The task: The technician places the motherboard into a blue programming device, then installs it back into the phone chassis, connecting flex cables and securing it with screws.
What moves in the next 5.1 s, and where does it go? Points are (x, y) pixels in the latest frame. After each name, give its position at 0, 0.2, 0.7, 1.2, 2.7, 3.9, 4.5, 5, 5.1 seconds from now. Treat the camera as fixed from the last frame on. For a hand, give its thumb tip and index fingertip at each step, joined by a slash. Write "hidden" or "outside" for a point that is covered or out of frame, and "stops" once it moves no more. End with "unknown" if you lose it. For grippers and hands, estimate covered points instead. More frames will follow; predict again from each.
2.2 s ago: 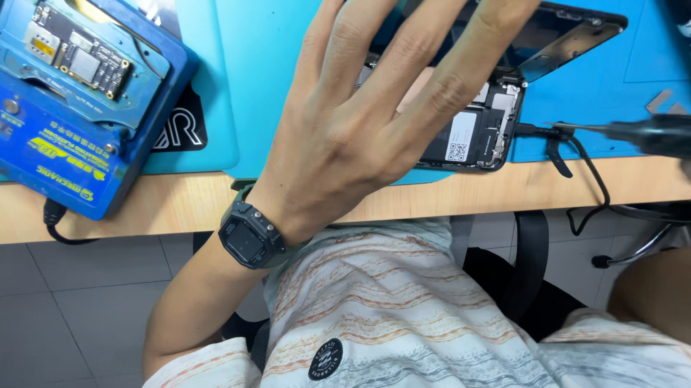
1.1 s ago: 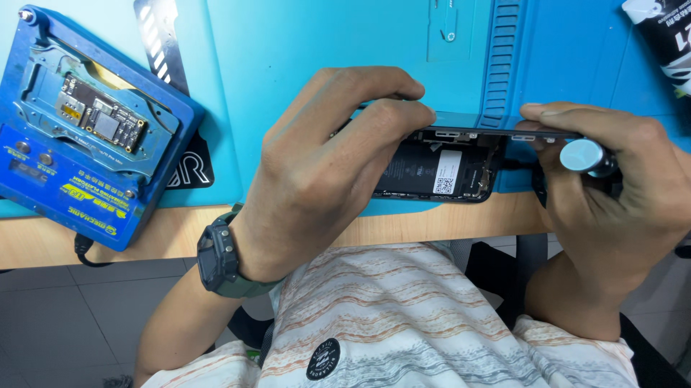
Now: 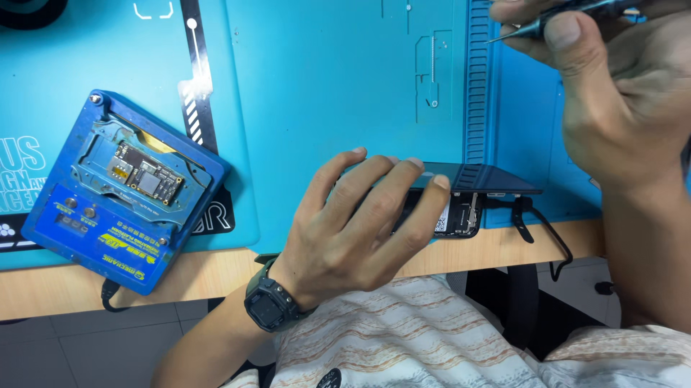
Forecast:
dark precision screwdriver: (572, 13) outside outside outside (489, 67) (477, 62) (540, 25) outside (552, 1)
opened black smartphone with attached screen: (432, 199) (431, 195) (431, 206) (434, 208) (442, 211) (435, 204) (429, 203) stops
left hand: (429, 187)/(444, 183) (435, 191)/(444, 187) (425, 199)/(438, 186) (423, 192)/(443, 183) (442, 212)/(463, 186) (445, 208)/(460, 184) (446, 201)/(459, 187) (450, 201)/(460, 186) (452, 199)/(460, 186)
right hand: (562, 13)/(519, 14) outside outside outside (466, 64)/(462, 42) (461, 59)/(452, 41) (495, 26)/(495, 27) (495, 0)/outside (492, 3)/outside

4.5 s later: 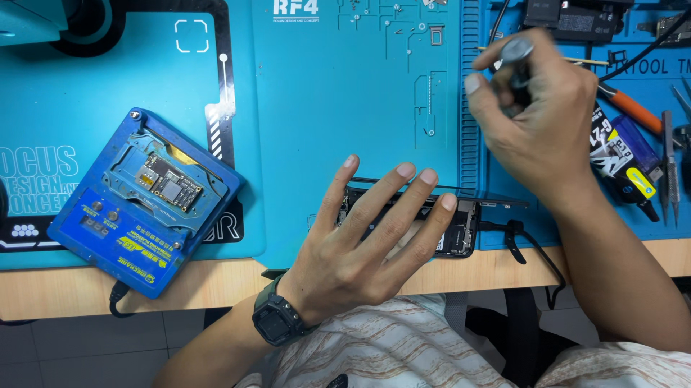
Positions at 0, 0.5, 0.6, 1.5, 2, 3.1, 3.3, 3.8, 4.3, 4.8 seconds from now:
dark precision screwdriver: (518, 70) (526, 49) (522, 51) (572, 145) (539, 154) (538, 165) stops
left hand: (438, 219)/(450, 204) (442, 218)/(450, 203) (444, 216)/(451, 203) (440, 219)/(430, 205) (437, 217)/(429, 205) (426, 209)/(427, 205) (425, 209)/(427, 205) (425, 206)/(428, 203) stops
right hand: (481, 70)/(480, 70) (478, 49)/(551, 24) (475, 52)/(548, 23) (582, 151)/(554, 116) (501, 170)/(496, 160) (497, 176)/(505, 155) (497, 177)/(520, 144) (500, 177)/(510, 158) (498, 178)/(554, 126) (496, 175)/(567, 120)

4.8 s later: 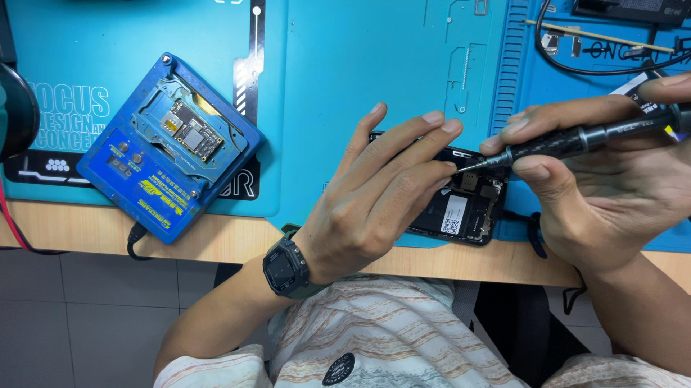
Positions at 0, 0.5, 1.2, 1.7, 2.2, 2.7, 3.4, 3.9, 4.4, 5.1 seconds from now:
right hand: (526, 148)/(618, 86) (527, 149)/(560, 120) (524, 146)/(569, 108) (526, 149)/(582, 101) (527, 146)/(559, 118) (523, 147)/(545, 130) (525, 148)/(553, 124) (525, 147)/(593, 93) (528, 147)/(627, 85) (529, 149)/(630, 81)

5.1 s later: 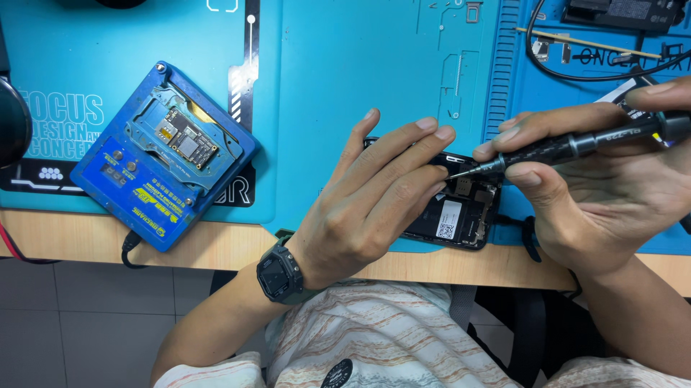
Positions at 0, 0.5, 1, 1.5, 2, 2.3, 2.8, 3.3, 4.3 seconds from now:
dark precision screwdriver: (569, 145) (620, 170) (576, 200) (537, 218) (528, 225) (533, 218) (537, 223) (539, 224) (509, 210)
opened black smartphone with attached screen: (443, 195) (436, 187) (421, 195) (416, 192) (406, 193) (408, 187) (414, 191) (422, 196) (407, 191)
left hand: (440, 181)/(441, 176) (438, 179)/(448, 160) (422, 150)/(438, 144) (410, 151)/(431, 153) (405, 146)/(427, 150) (406, 158)/(416, 132) (392, 164)/(394, 149) (393, 163)/(399, 159) (397, 166)/(405, 145)
right hand: (520, 155)/(617, 90) (576, 170)/outside (532, 208)/(580, 166) (511, 218)/(575, 204) (511, 217)/(564, 232) (522, 216)/(575, 215) (519, 224)/(581, 220) (516, 224)/(581, 221) (490, 206)/(529, 206)

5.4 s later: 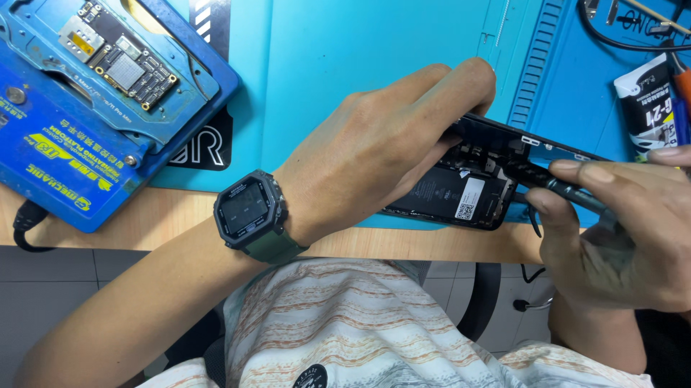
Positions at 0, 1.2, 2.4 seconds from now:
dark precision screwdriver: (567, 191) (533, 173) (539, 174)
left hand: (444, 123)/(466, 119) (430, 134)/(467, 113) (434, 138)/(471, 108)
right hand: (537, 192)/(589, 175) (502, 181)/(537, 142) (502, 182)/(532, 142)

